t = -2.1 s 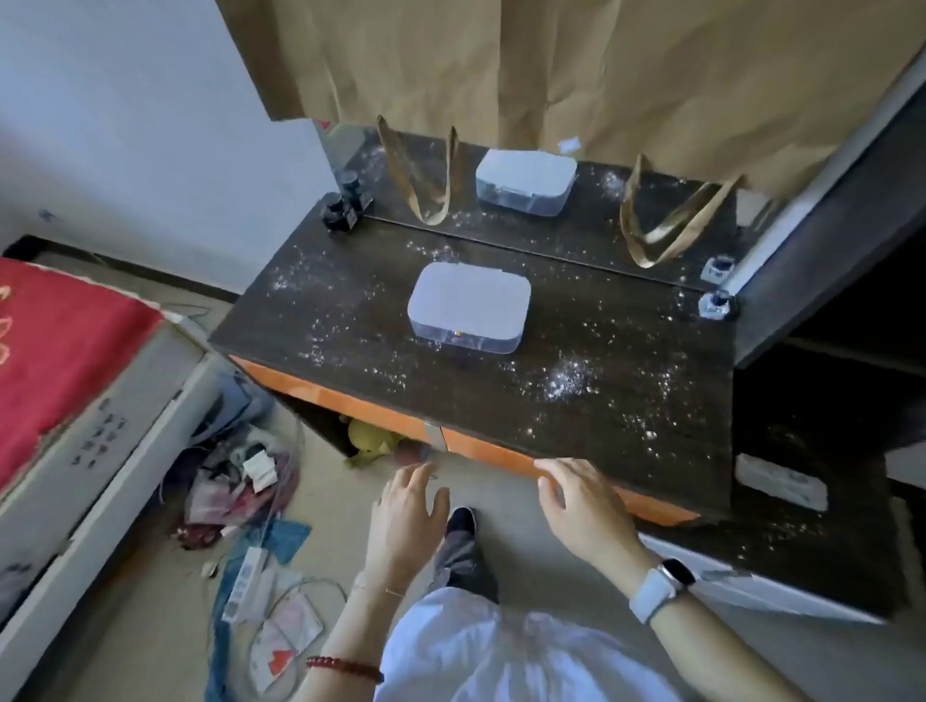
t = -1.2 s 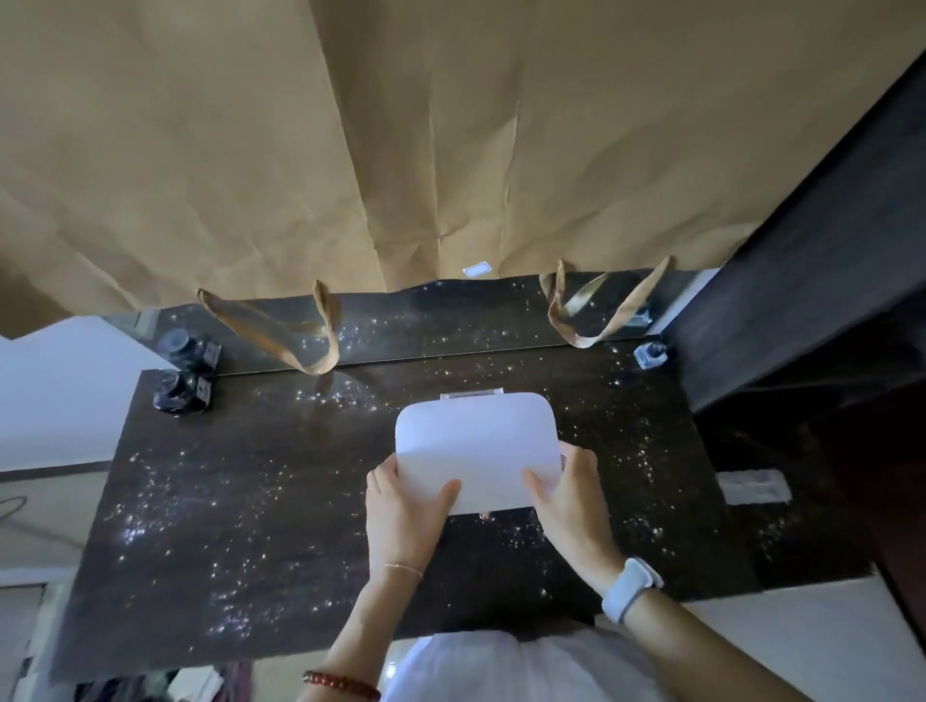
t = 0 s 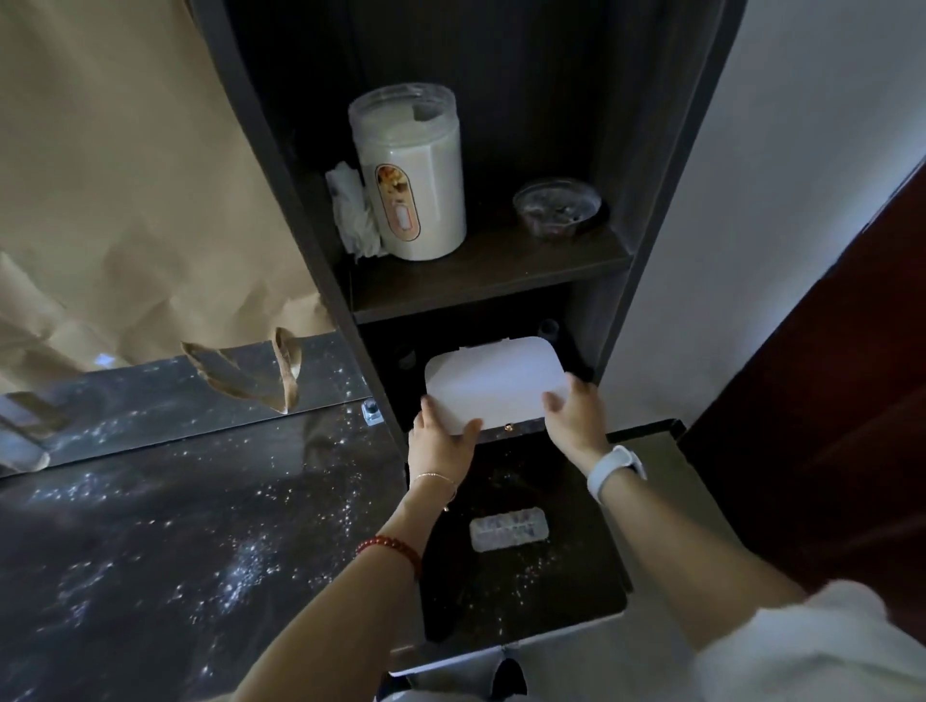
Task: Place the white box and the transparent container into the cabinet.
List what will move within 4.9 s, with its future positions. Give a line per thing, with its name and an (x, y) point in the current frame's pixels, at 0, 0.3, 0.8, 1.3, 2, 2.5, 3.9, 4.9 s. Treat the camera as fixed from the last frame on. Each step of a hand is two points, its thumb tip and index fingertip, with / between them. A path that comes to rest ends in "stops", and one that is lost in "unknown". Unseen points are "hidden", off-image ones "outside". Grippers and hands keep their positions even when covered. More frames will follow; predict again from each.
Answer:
white-lidded storage box: (495, 384) (489, 359) stops
small transparent rectangular container: (509, 528) (509, 528) (509, 528) (499, 529) (469, 499) (474, 493) (523, 338) hidden
small clear bottle with black cap: (372, 412) (372, 412) (372, 412) (372, 412) (372, 412) (375, 412) (489, 351) hidden
left hand: (477, 415)/(421, 391) (464, 393)/(419, 370) (448, 520)/(428, 495) (428, 546)/(410, 523) (387, 478)/(376, 447) (380, 415)/(372, 401) (496, 364)/(474, 333) outside
right hand: (548, 393)/(561, 380) (536, 384)/(557, 351) (536, 516)/(534, 489) (514, 536)/(501, 504) (468, 527)/(482, 489) (472, 522)/(492, 483) (533, 383)/(525, 361) outside

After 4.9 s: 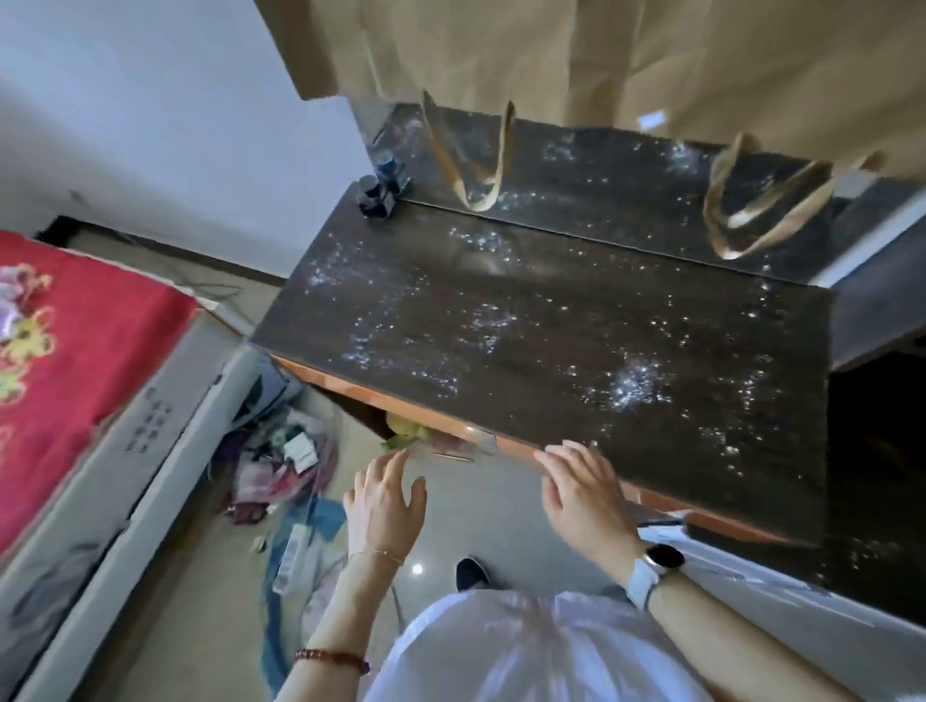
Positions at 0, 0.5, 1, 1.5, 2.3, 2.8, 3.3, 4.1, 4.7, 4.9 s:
black ink bottle: (375, 198) (375, 198) (375, 198) (370, 213) (664, 427) outside outside outside outside outside
left hand: (417, 474)/(404, 447) (324, 346)/(312, 324) (316, 264)/(296, 240) (309, 265)/(300, 256) (581, 358)/(585, 352) outside/(914, 471) outside outside outside outside
right hand: (552, 474)/(541, 459) (413, 352)/(418, 350) (365, 214)/(369, 184) (359, 218)/(369, 190) (633, 414)/(698, 397) outside outside outside outside outside

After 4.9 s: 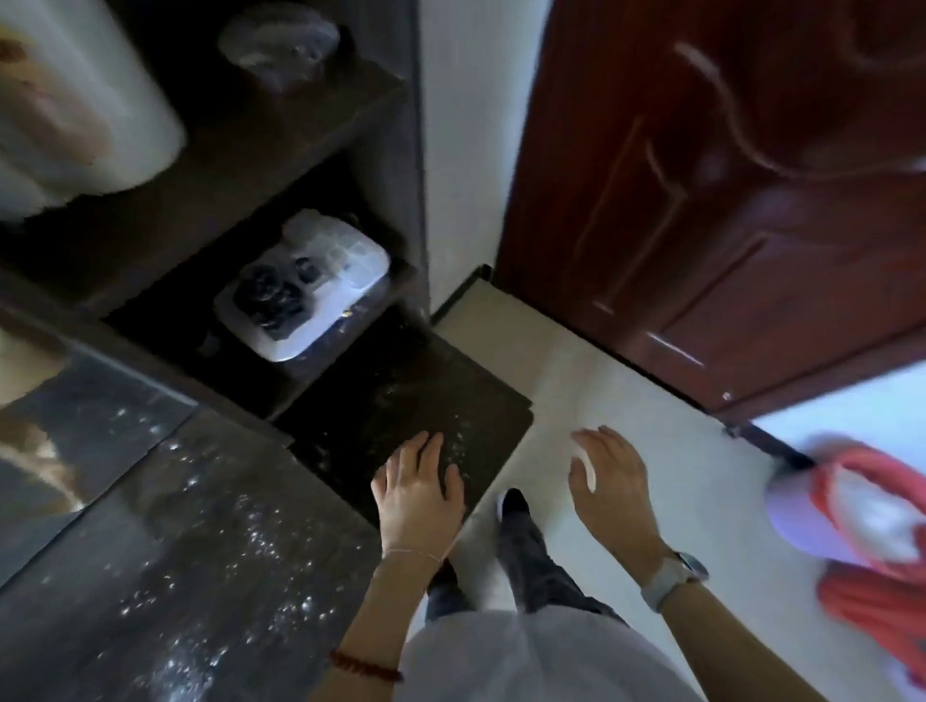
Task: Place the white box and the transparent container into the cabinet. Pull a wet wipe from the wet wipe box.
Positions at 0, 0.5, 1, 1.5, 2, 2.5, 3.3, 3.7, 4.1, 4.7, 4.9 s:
left hand: (454, 465)/(443, 449) (755, 528)/(741, 493) outside outside outside outside outside outside outside stops
right hand: (575, 460)/(571, 443) outside outside outside outside outside outside outside outside outside outside

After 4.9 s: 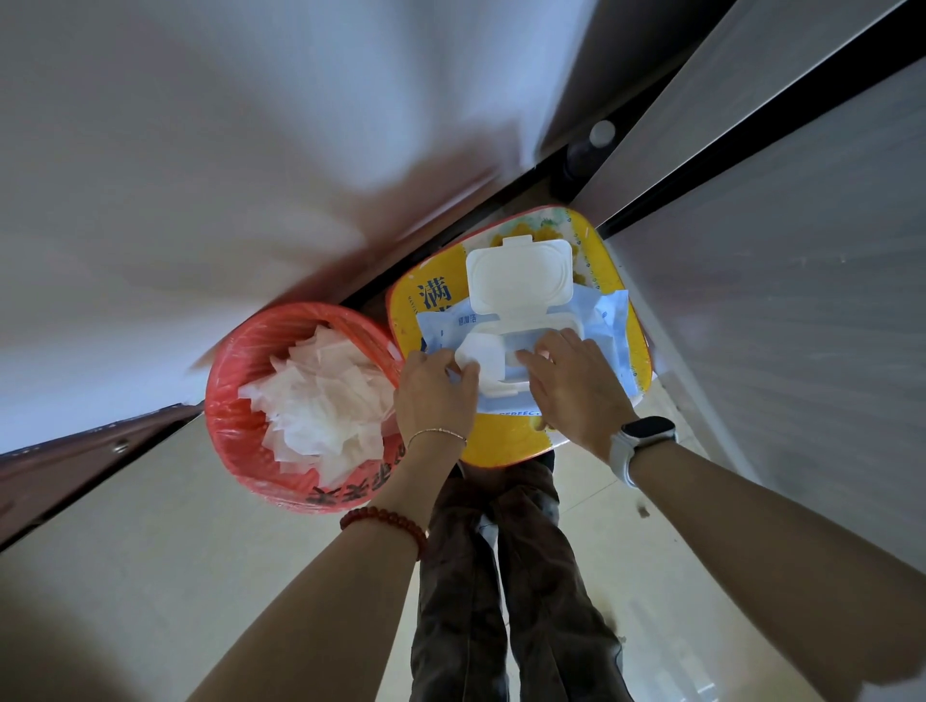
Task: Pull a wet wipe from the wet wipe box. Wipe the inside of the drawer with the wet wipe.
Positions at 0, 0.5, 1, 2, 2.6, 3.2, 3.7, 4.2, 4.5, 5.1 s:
white wet wipe: hidden hidden hidden (619, 302) hidden hidden hidden hidden hidden outside
left hand: (467, 357)/(459, 376) (468, 356)/(463, 375) (468, 356)/(459, 371) (475, 361)/(451, 360) unknown
right hand: (546, 391)/(537, 367) (546, 379)/(536, 354) (544, 370)/(544, 365) (720, 217)/(708, 223) unknown

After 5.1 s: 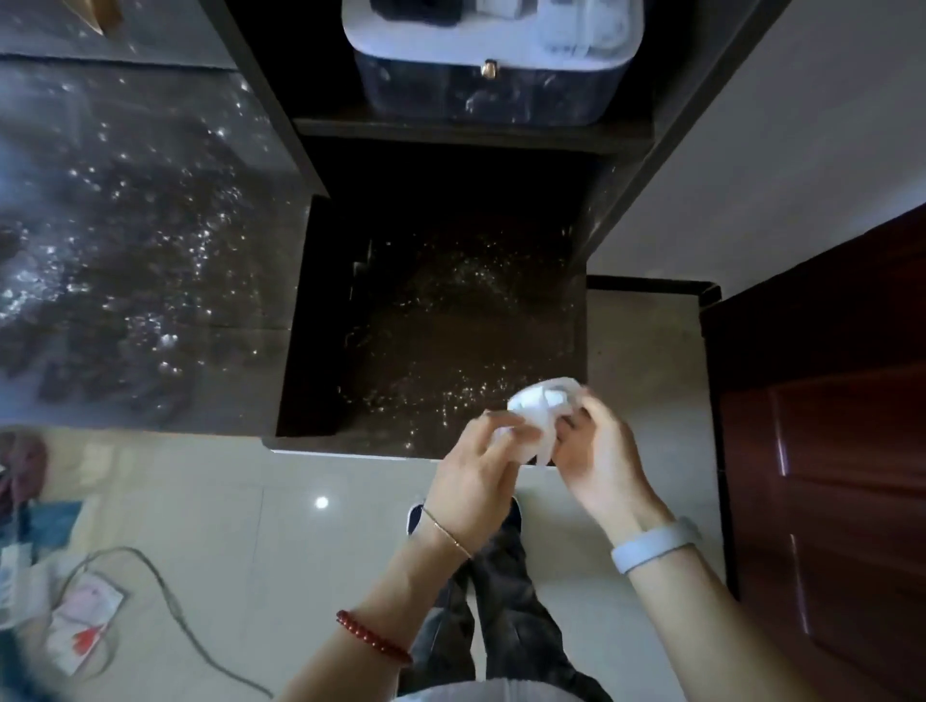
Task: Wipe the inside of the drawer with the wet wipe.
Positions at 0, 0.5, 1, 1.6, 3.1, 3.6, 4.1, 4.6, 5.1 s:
white wet wipe: (543, 414) (538, 378) (519, 418) (549, 376) (523, 220) (534, 254) (569, 316) (576, 318) (534, 284)
left hand: (513, 448)/(532, 427) (427, 428)/(416, 394) (410, 416)/(374, 383) (412, 413)/(376, 382) (411, 374)/(378, 342) stops
right hand: (567, 387)/(547, 386) (518, 415)/(506, 395) (495, 427)/(488, 382) (533, 376)/(525, 352) (502, 231)/(531, 194) (512, 281)/(539, 244) (554, 339)/(565, 303) (549, 340)/(551, 299) (524, 319)/(515, 283)

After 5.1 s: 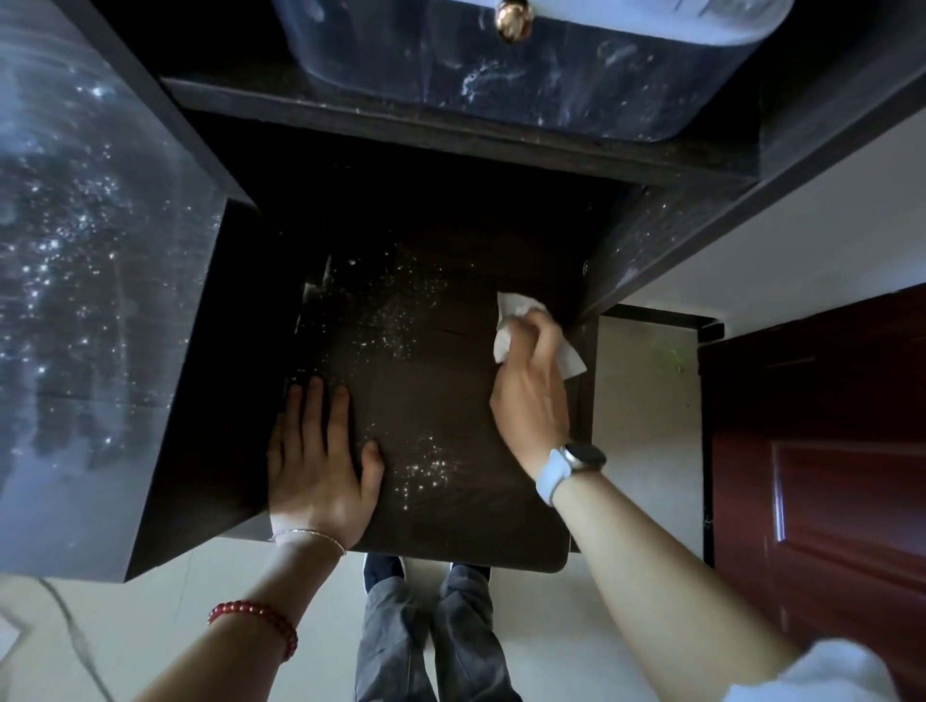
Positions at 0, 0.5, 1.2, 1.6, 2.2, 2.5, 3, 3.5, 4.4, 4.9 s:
white wet wipe: (532, 333) (542, 270) (562, 353) (486, 300) (384, 228) (396, 218) (373, 225) (384, 207) (345, 328) (319, 291)
left hand: (367, 437)/(331, 394) (366, 438)/(330, 392) (366, 439)/(331, 393) (366, 437)/(331, 390) (367, 436)/(332, 389) (367, 436)/(332, 389) (366, 436)/(333, 388) (367, 437)/(334, 389) (339, 497)/(307, 451) (339, 494)/(307, 449)
right hand: (517, 375)/(509, 329) (508, 303)/(540, 256) (532, 379)/(558, 337) (470, 335)/(477, 275) (368, 270)/(362, 216) (391, 250)/(379, 205) (370, 260)/(348, 211) (367, 248)/(351, 198) (344, 360)/(316, 309) (328, 293)/(334, 268)

